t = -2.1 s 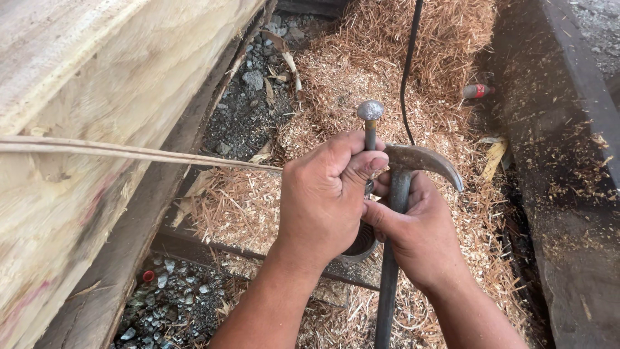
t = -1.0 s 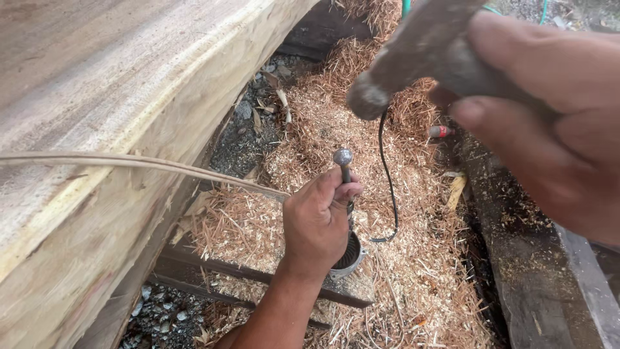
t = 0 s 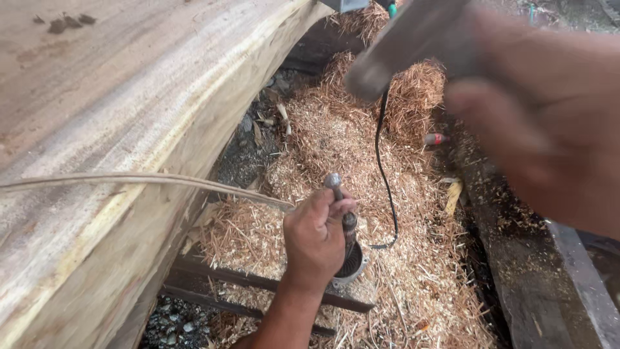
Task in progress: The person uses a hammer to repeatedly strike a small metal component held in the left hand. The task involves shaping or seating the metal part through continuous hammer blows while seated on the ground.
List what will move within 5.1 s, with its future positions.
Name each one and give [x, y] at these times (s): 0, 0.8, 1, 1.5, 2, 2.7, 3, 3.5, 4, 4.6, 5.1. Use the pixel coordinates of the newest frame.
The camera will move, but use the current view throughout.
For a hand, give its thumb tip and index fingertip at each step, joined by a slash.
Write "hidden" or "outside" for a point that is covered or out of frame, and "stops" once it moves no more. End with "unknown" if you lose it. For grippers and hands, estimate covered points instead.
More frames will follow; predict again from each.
claw hammer with dark handle: [446, 44] [389, 234] [388, 234] [389, 234] [386, 233] [381, 230] [381, 229] [387, 232] [387, 236] [385, 235] [390, 229]
large round-headed steel nail: [337, 194] [321, 201] [322, 202] [324, 203] [325, 196] [355, 199] stops
motor armature with fan and metal housing: [350, 252] [356, 259] [356, 260] [356, 262] [352, 260] [358, 259] [361, 260] [361, 260] [359, 260] [359, 262] [361, 255]
left hand: [351, 195]/[353, 194] [322, 196]/[333, 201] [321, 197]/[333, 204] [319, 199]/[332, 200] [330, 196]/[341, 190] [364, 212]/[365, 195] [371, 211]/[368, 200] [369, 209]/[369, 200] [366, 207]/[365, 200] [369, 210]/[368, 201] [367, 206]/[368, 194]
right hand: [444, 102]/[423, 70] [356, 252]/[369, 222] [354, 253]/[370, 224] [355, 253]/[369, 222] [352, 250]/[367, 219] [351, 249]/[369, 223] [353, 249]/[369, 225] [349, 249]/[371, 224] [342, 248]/[373, 235] [343, 249]/[373, 234] [370, 250]/[376, 224]

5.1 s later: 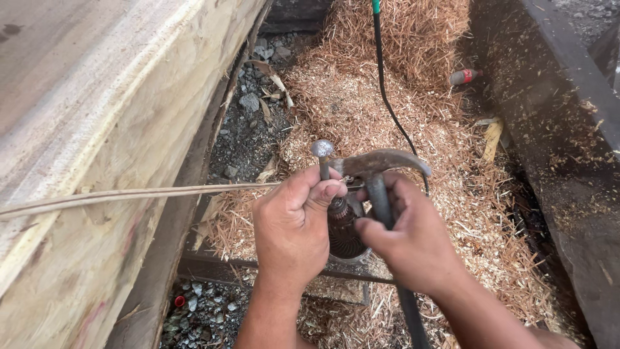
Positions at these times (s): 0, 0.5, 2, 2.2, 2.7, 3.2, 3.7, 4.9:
claw hammer with dark handle: [379, 199] [438, 65] [400, 192] [374, 200] stops
large round-headed steel nail: [325, 170] [322, 159] [318, 173] [294, 173] [307, 185] [320, 177] [327, 178] [327, 173]
motor armature with fan and metal housing: [345, 233] [343, 227] [347, 237] [337, 239] [341, 246] [344, 245] stops
left hand: [339, 181]/[339, 167] [335, 174]/[338, 163] [331, 179]/[340, 179] [311, 183]/[323, 184] [322, 193]/[323, 188] [334, 186]/[335, 180] [343, 188]/[339, 180] [339, 185]/[342, 177]
right hand: [358, 225]/[364, 196] [437, 123]/[433, 65] [361, 219]/[377, 190] [339, 228]/[354, 198] [336, 234]/[357, 197] [336, 233]/[358, 203] [340, 232]/[360, 192] [340, 231]/[362, 197]

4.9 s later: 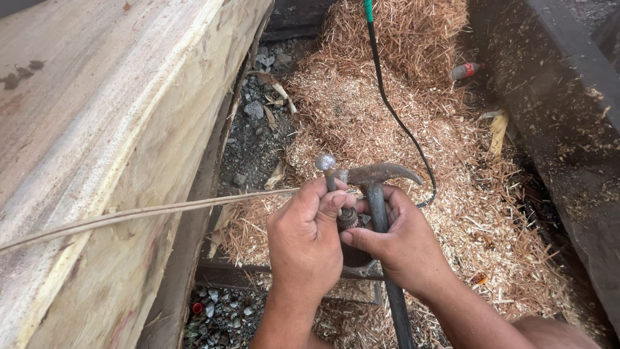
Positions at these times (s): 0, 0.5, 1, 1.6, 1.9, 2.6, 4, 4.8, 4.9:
claw hammer with dark handle: [378, 207] [376, 208] [375, 208] [433, 74] [380, 124] [535, 42] [386, 207] stops
large round-headed steel nail: [330, 181] [330, 183] [332, 184] [337, 184] [337, 185] [336, 185] [304, 219] [312, 223] [313, 225]
left hand: [342, 192]/[345, 184] [342, 193]/[344, 187] [346, 195]/[345, 185] [331, 201]/[345, 176] [332, 200]/[344, 176] [340, 193]/[342, 176] [324, 219]/[321, 211] [329, 224]/[327, 212] [333, 225]/[332, 214]
right hand: [346, 235]/[365, 200] [345, 235]/[363, 200] [343, 235]/[362, 201] [444, 132]/[427, 84] [400, 174]/[379, 98] [484, 78]/[470, 47] [359, 236]/[366, 202] [359, 242]/[365, 201] [359, 241]/[366, 201]

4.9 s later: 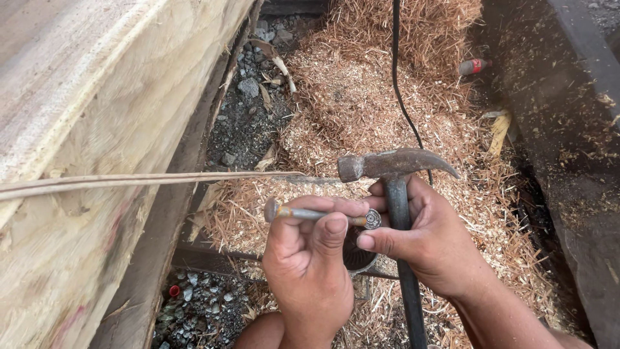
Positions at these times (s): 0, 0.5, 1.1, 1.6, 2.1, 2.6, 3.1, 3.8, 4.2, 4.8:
claw hammer with dark handle: [397, 204] [398, 204] [396, 204] [387, 207] [386, 208] [386, 205] [383, 203] [526, 114] [450, 88] hidden
large round-headed steel nail: [312, 215] [315, 216] [310, 213] [312, 218] [340, 199] [343, 182] [342, 182] [349, 181] [348, 178] [346, 187]
motor armature with fan and metal housing: [359, 248] [362, 248] [359, 247] [355, 245] [360, 247] [362, 239] [364, 236] [368, 247] [365, 245] [362, 249]
left hand: [337, 218]/[336, 204] [341, 220]/[338, 203] [335, 218]/[330, 200] [341, 219]/[332, 202] [365, 211]/[355, 195] [368, 201]/[359, 178] [370, 197]/[356, 183] [373, 200]/[361, 191] [375, 199]/[358, 191] [371, 204]/[355, 199]
right hand: [362, 239]/[372, 194] [364, 236]/[372, 191] [354, 238]/[369, 191] [335, 238]/[365, 213] [334, 234]/[354, 199] [338, 235]/[359, 188] [338, 233]/[358, 192] [494, 155]/[487, 154] [472, 159]/[440, 57] [525, 84]/outside

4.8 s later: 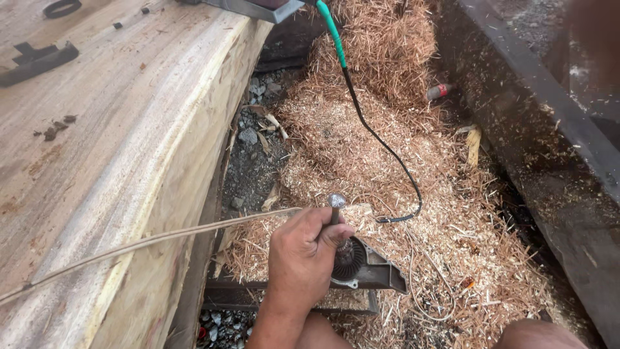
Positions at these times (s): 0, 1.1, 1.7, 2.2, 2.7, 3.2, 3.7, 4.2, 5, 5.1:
claw hammer with dark handle: hidden [383, 226] [387, 230] [381, 232] [372, 237] stops
large round-headed steel nail: [335, 215] [321, 242] [307, 255] [319, 262] [314, 264] [319, 264] [294, 270] [338, 241] [345, 223] [346, 224]
motor armature with fan and metal housing: [354, 260] [361, 259] [364, 261] [360, 258] [354, 266] [356, 264] [349, 265] [359, 273] stops
left hand: [354, 225]/[343, 223] [334, 245]/[339, 240] [320, 254]/[316, 247] [301, 256]/[321, 257] [296, 258]/[313, 254] [302, 260]/[316, 249] [313, 259]/[315, 249] [353, 243]/[343, 223] [355, 234]/[350, 217] [357, 233]/[351, 220]
right hand: [417, 146]/[393, 96] [372, 249]/[365, 218] [377, 253]/[370, 228] [365, 251]/[359, 227] [362, 260]/[353, 233] [362, 262]/[352, 236] [361, 261]/[354, 238] [356, 257]/[351, 233] [358, 257]/[359, 237] [358, 257]/[357, 236]

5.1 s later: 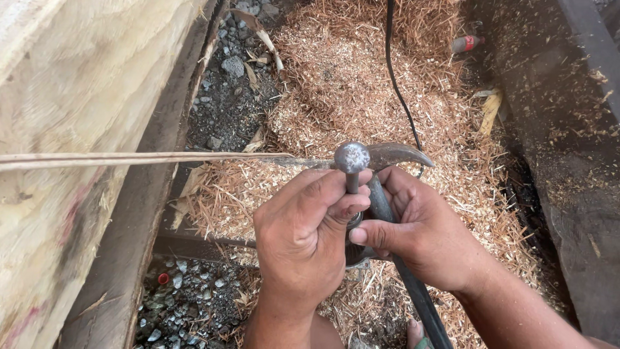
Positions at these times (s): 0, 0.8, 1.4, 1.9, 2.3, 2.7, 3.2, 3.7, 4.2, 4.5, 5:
claw hammer with dark handle: [380, 202] [382, 199] outside outside outside [392, 197] [378, 201] [374, 197] [369, 194] stops
large round-headed steel nail: [352, 179] [346, 189] [344, 191] [340, 197] [335, 204] [313, 197] [293, 199] [296, 199] [314, 201] [319, 191] [328, 193]
motor armature with fan and metal housing: [355, 247] [356, 244] [366, 238] [365, 238] [356, 244] [350, 236] [339, 238] [344, 235] [347, 243] [349, 239] [354, 240]
left hand: [366, 195]/[361, 173] [357, 207]/[359, 182] [350, 206]/[360, 190] [350, 206]/[358, 190] [328, 203]/[340, 206] [330, 210]/[334, 198] [315, 202]/[320, 193] [321, 203]/[318, 193] [338, 210]/[338, 198] [342, 202]/[343, 190] [350, 201]/[348, 191]
right hand: [355, 230]/[356, 200] [360, 236]/[353, 196] [521, 135]/[484, 40] [484, 140]/[410, 39] outside [354, 239]/[369, 199] [343, 238]/[357, 200] [352, 224]/[349, 194] [354, 221]/[349, 197] [352, 218]/[352, 195] [353, 217]/[350, 189]

